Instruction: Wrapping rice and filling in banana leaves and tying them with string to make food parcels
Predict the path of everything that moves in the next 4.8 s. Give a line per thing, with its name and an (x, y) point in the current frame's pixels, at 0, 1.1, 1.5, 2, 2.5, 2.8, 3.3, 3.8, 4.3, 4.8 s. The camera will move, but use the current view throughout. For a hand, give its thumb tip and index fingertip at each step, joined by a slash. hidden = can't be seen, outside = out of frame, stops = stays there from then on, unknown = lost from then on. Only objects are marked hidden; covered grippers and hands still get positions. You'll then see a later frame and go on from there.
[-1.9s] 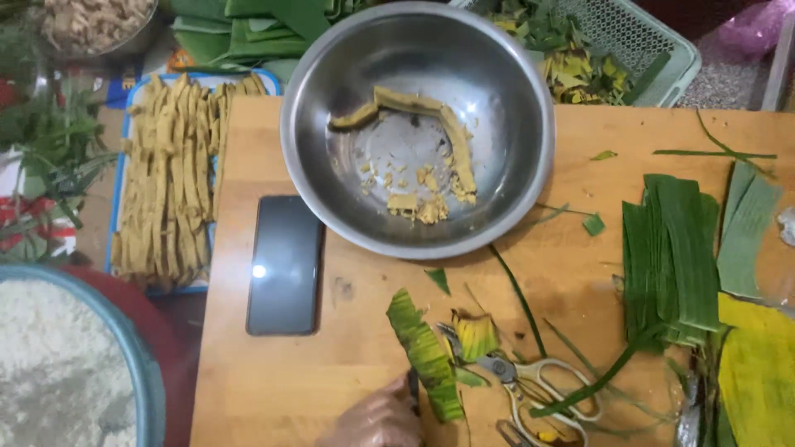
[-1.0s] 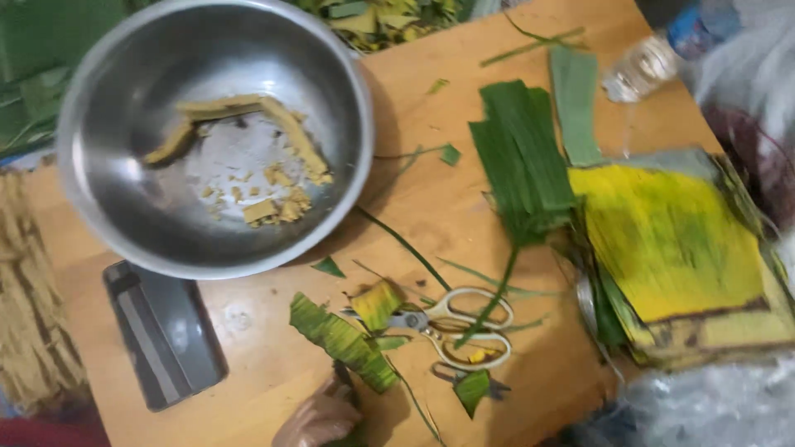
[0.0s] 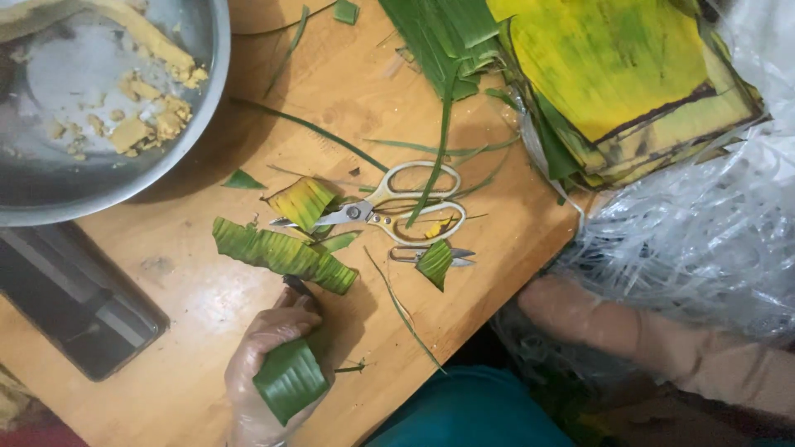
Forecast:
banana leaf parcel: (291, 380) (301, 374) (317, 364) (332, 339) (365, 308) (357, 323) (337, 320) (305, 327) (317, 312) hidden
white plastic string: hidden (488, 218) (286, 393) (370, 320) (372, 366) (318, 318) (328, 337) (317, 344) (343, 361) hidden
left hand: (335, 351)/(304, 326) (330, 376)/(309, 331) (339, 365)/(290, 302) (340, 341)/(310, 308) (362, 323)/(329, 296) (356, 315)/(330, 298) (337, 311)/(323, 301) (327, 324)/(282, 313) (330, 339)/(282, 311) (336, 369)/(303, 337)
right hand: (527, 305)/(514, 296) (479, 236)/(472, 242) (315, 323)/(283, 320) (403, 331)/(375, 315) unknown

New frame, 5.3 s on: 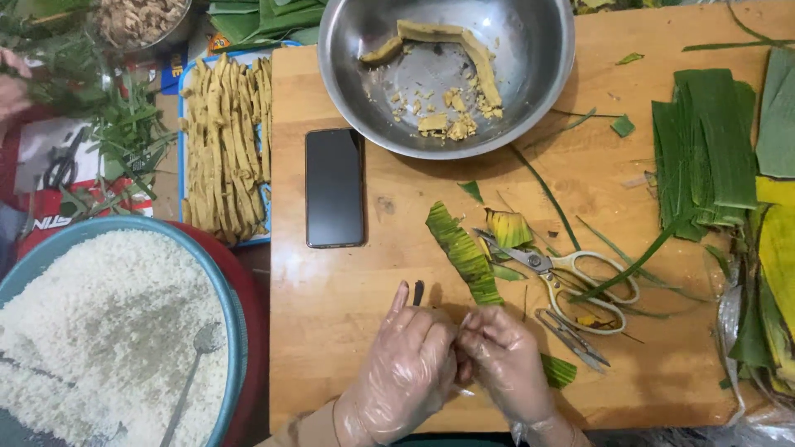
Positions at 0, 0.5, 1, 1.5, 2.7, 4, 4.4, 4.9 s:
banana leaf parcel: hidden hidden hidden hidden (445, 335) hidden (449, 333) (408, 324)
white plastic string: hidden hidden hidden (472, 385) (484, 334) hidden (455, 355) (409, 330)
left hand: (456, 351)/(447, 339) (478, 379)/(471, 323) (444, 343)/(453, 349) (450, 339)/(456, 348) (440, 342)/(440, 341) (464, 368)/(471, 353) (436, 338)/(435, 335) (367, 321)/(387, 285)
right hand: (462, 333)/(470, 331) (477, 350)/(463, 352) (476, 394)/(476, 408) (501, 359)/(499, 356) (475, 401)/(469, 375) (481, 358)/(483, 369) (464, 360)/(464, 367) (535, 340)/(537, 315)

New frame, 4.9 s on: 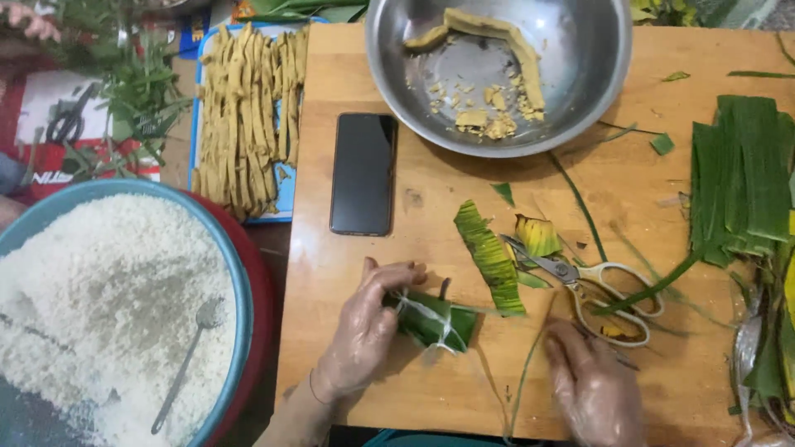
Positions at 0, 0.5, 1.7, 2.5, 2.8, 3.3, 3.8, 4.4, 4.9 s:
white plastic string: (442, 328) hidden (395, 347) (444, 327) (444, 327) (444, 327) (444, 327) (444, 327) (452, 319)
small metal thread snips: (595, 338) (589, 324) (396, 350) (599, 207) stops
cream-handled scissors: (583, 279) (583, 279) (583, 279) (583, 279) (582, 266) (628, 252) (634, 264) stops
striped green and yellow leaf scraps: (491, 258) (491, 258) (491, 258) (491, 258) (491, 258) (491, 258) (486, 252) (643, 193) hidden
left hand: (399, 315)/(417, 279) (456, 364)/(448, 355) (382, 395)/(393, 386) (372, 355)/(378, 349) (369, 348)/(381, 342) (364, 340)/(378, 338) (367, 337)/(378, 335) (361, 334)/(371, 325) (406, 331)/(410, 284)
right hand: (551, 347)/(555, 322) (568, 361)/(576, 340) (415, 362)/(421, 348) (600, 394)/(599, 375) (559, 289)/(564, 254) (616, 274)/(614, 241) (502, 277)/(500, 248) (656, 189)/(642, 186) (464, 301)/(455, 266)

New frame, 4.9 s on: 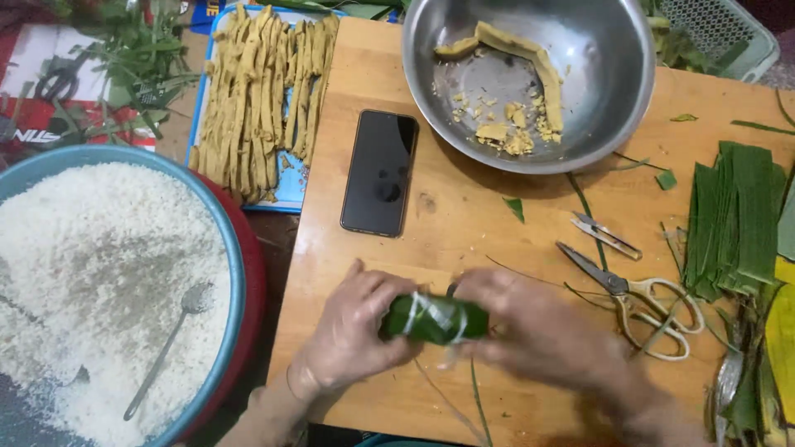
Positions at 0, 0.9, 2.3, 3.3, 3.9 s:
banana leaf parcel: (434, 319) (456, 297) (459, 305) (477, 314) (253, 234)
white plastic string: (458, 329) (491, 315) hidden hidden hidden
left hand: (408, 336)/(418, 289) (463, 298)/(453, 239) (467, 308)/(462, 234) (493, 359)/(493, 261) (274, 255)/(240, 195)
right hand: (468, 312)/(462, 277) (460, 343)/(459, 326) (487, 334)/(487, 329) (503, 332)/(502, 330) (562, 356)/(557, 326)

